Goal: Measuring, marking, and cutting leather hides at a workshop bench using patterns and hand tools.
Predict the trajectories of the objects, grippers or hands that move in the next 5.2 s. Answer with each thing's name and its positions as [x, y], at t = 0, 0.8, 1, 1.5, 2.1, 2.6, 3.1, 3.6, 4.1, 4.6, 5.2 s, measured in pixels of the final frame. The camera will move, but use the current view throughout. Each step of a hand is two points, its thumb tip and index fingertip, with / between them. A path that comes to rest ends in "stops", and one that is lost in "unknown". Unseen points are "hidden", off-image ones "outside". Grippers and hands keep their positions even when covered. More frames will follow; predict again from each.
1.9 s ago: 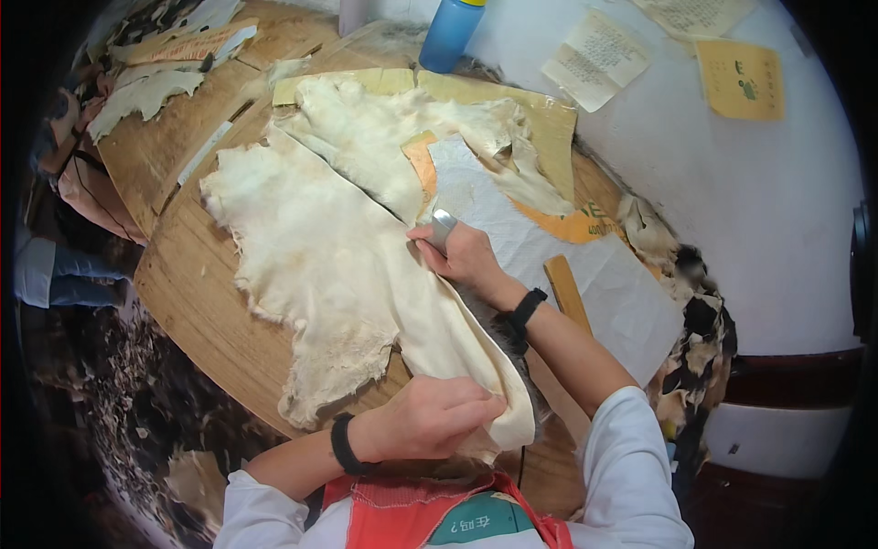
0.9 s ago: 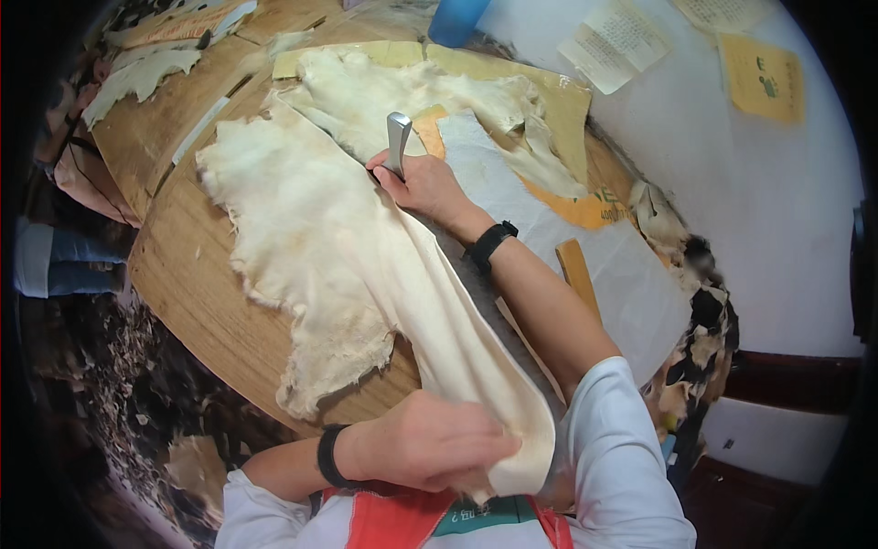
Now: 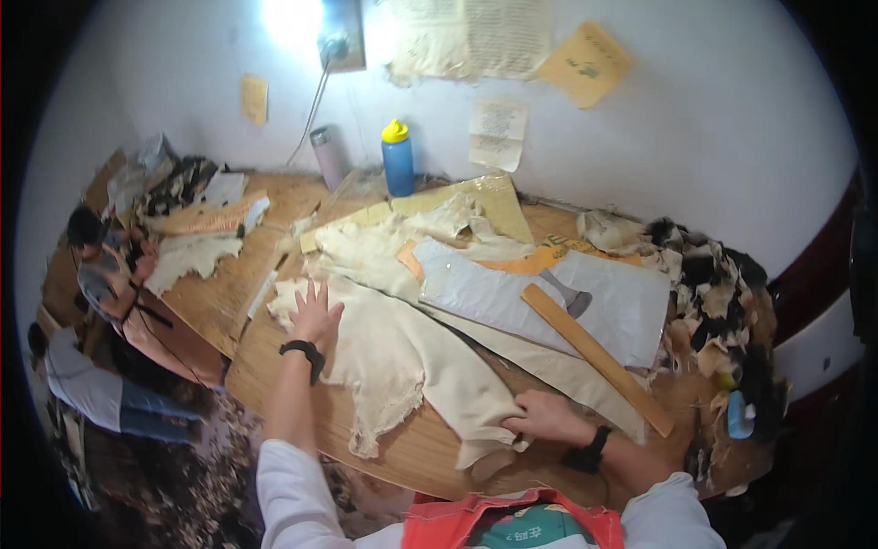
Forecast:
large cream hide piece: [398, 357] [506, 446] [500, 430] [479, 396] [513, 415] [526, 420] [504, 419] [497, 415] [498, 422] [484, 415] [476, 422]
long wooden ruler: [598, 358] [598, 358] [598, 358] [598, 358] [598, 358] [598, 358] [598, 358] [598, 358] [598, 358] [581, 351] [595, 320]
left hand: [344, 309]/[323, 284] [413, 340]/[414, 323] [414, 337]/[408, 336] [397, 308]/[388, 302] [424, 390]/[447, 337] [411, 390]/[438, 335] [450, 339]/[425, 309] [483, 355]/[432, 311] unknown
right hand: [505, 419]/[523, 412] [597, 484]/[610, 454] [560, 483]/[572, 451] [547, 455]/[558, 423] [624, 472]/[638, 469] [663, 481]/[680, 469] [544, 388]/[549, 361] [543, 409]/[549, 414] [628, 445]/[638, 452] [638, 403]/[645, 390] [634, 371]/[640, 344]

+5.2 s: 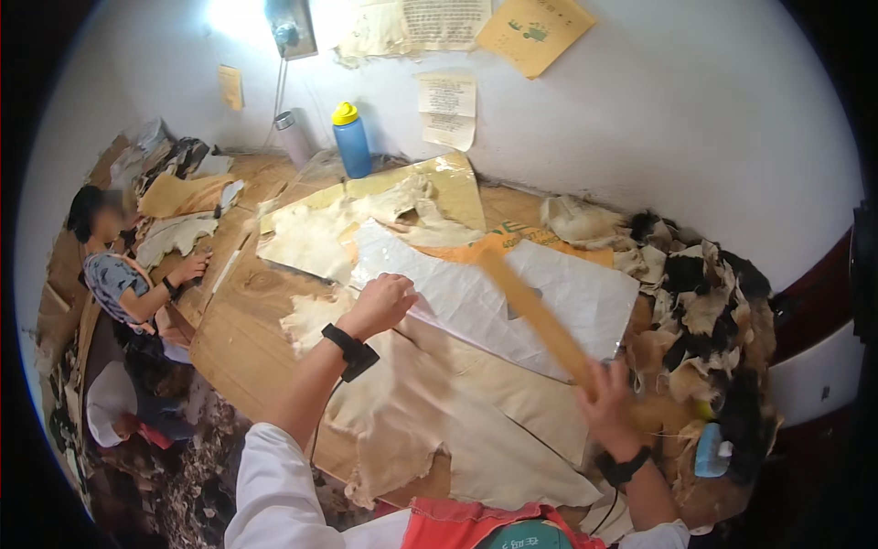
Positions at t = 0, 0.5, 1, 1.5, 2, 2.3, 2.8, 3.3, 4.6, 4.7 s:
metal fan-bladed knife: [523, 302] [523, 302] [513, 265] [638, 398] [542, 454] [588, 443] [605, 455] [599, 467] [610, 476] [610, 479]
long wooden ruler: [543, 325] [664, 336] stops
orange and white pattern sheet: [497, 295] [500, 301] [498, 298] [490, 336] [484, 339] [482, 338] [495, 339] [489, 345] [497, 349] [497, 349]
left hand: [410, 300]/[406, 288] [435, 279]/[446, 261] [452, 279]/[452, 281] [391, 360]/[375, 322] [374, 356]/[359, 315] [341, 303]/[331, 300] [362, 295]/[360, 297] [361, 286]/[358, 289] [366, 323]/[374, 285] [367, 324]/[375, 286]
right hand: [587, 389]/[598, 359] [555, 303]/[556, 297] [526, 278]/[525, 260] [628, 400]/[635, 395] [549, 468]/[543, 442] [574, 449]/[583, 447] [594, 460]/[600, 464] [578, 464]/[588, 460] [594, 478]/[604, 478] [595, 480]/[605, 480]

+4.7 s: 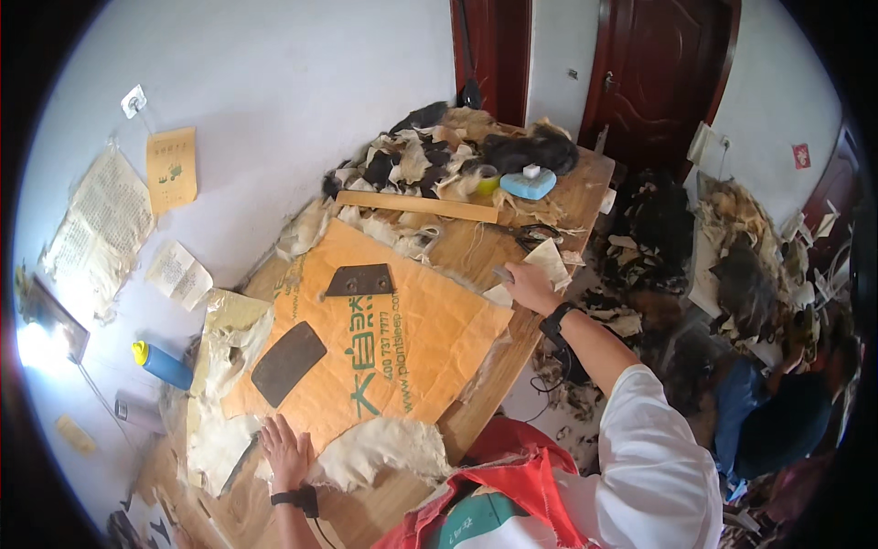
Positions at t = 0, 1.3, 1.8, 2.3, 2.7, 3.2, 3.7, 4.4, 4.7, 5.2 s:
large cream hide piece: [384, 442] [384, 442] [384, 442] [384, 442] [384, 442] [394, 399] [412, 370] [406, 374] [411, 378] [413, 370]
metal fan-bladed knife: [505, 274] [507, 307] [411, 270] [383, 202] [340, 288] [346, 315] stops
orange and white pattern sheet: [364, 343] [356, 342] [335, 350] [328, 332] [316, 328] [323, 314] stops
left hand: [304, 438]/[276, 417] [312, 441]/[281, 422] [299, 443]/[269, 427] [329, 448]/[328, 451] [365, 414]/[329, 387] [403, 411]/[367, 371] [401, 406]/[368, 369] [460, 341]/[438, 316] [457, 341]/[431, 318] [487, 337]/[448, 322]
right hand: [502, 288]/[508, 280] [507, 324]/[508, 316] [429, 284]/[426, 277] [382, 219]/[389, 220] [352, 297]/[346, 291] [415, 398]/[386, 373] [522, 331]/[511, 302] [484, 362]/[479, 362] [536, 352]/[529, 352] [469, 309]/[475, 304]

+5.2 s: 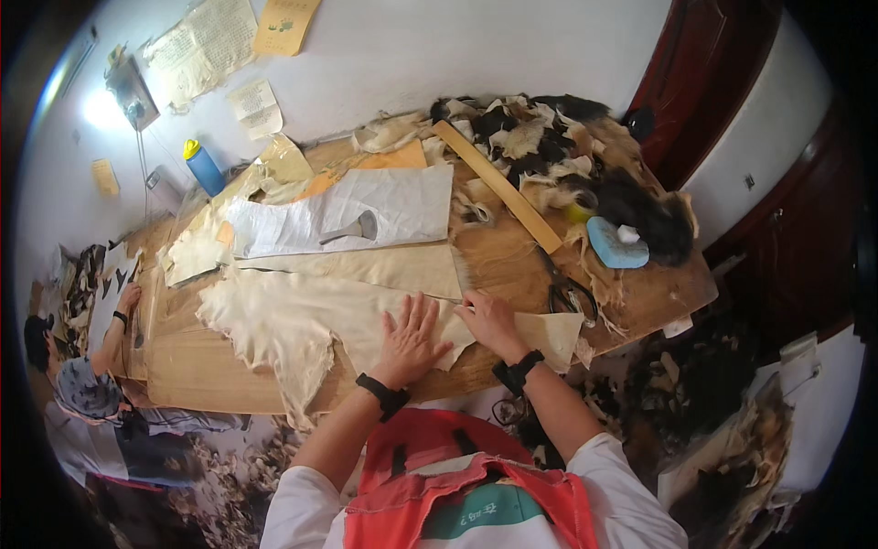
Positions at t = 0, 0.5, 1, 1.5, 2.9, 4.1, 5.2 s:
large cream hide piece: [354, 316] [353, 311] [193, 463] stops
needle with white thread: hidden hidden [634, 229] [629, 232] [543, 288] [293, 481] [300, 475]
left hand: [450, 344]/[431, 301] [453, 346]/[433, 299] [452, 349]/[429, 300] [453, 350]/[430, 302] [444, 341]/[422, 302] [276, 524]/[291, 523] unknown
right hand: [458, 307]/[469, 307] [464, 303]/[475, 302] [634, 228]/[632, 228] [631, 232]/[635, 232] [558, 292]/[555, 285] [322, 400]/[318, 404] [269, 440]/[268, 431]

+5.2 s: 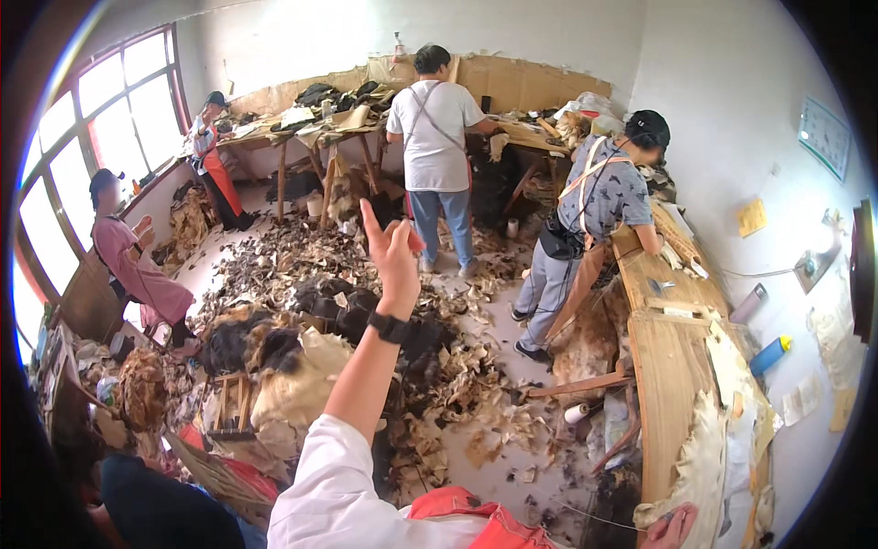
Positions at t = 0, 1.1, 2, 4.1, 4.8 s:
needle with white thread: [617, 524] outside [602, 541] hidden [604, 495]
left hand: [403, 226]/[362, 203] [623, 471]/[632, 467] [588, 546]/[587, 544] [561, 419]/[559, 416] [540, 424]/[541, 422]
right hand: [668, 515]/[671, 512] [651, 540]/[642, 537] [623, 533]/[611, 533] unknown

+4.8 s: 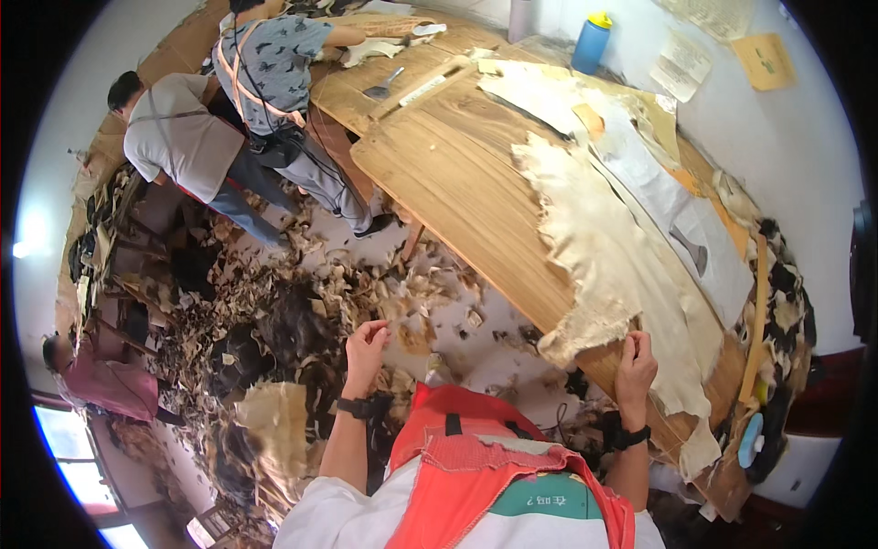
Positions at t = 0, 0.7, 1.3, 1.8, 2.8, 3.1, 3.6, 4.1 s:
large cream hide piece: [620, 281] [620, 281] [620, 281] [620, 281] [620, 281] [602, 259] stops
needle with white thread: [508, 343] [464, 331] hidden hidden [617, 193] [591, 180] stops
left hand: [383, 329]/[386, 324] [296, 320]/[300, 315] [356, 263]/[363, 255] [545, 186]/[551, 182] [576, 178]/[580, 171] stops
right hand: [632, 338]/[630, 338] [637, 345]/[641, 336] [632, 349]/[637, 338] [768, 399]/[773, 388] [656, 243]/[657, 239] [599, 187]/[608, 183] [591, 188]/[597, 191] [597, 185]/[599, 188]

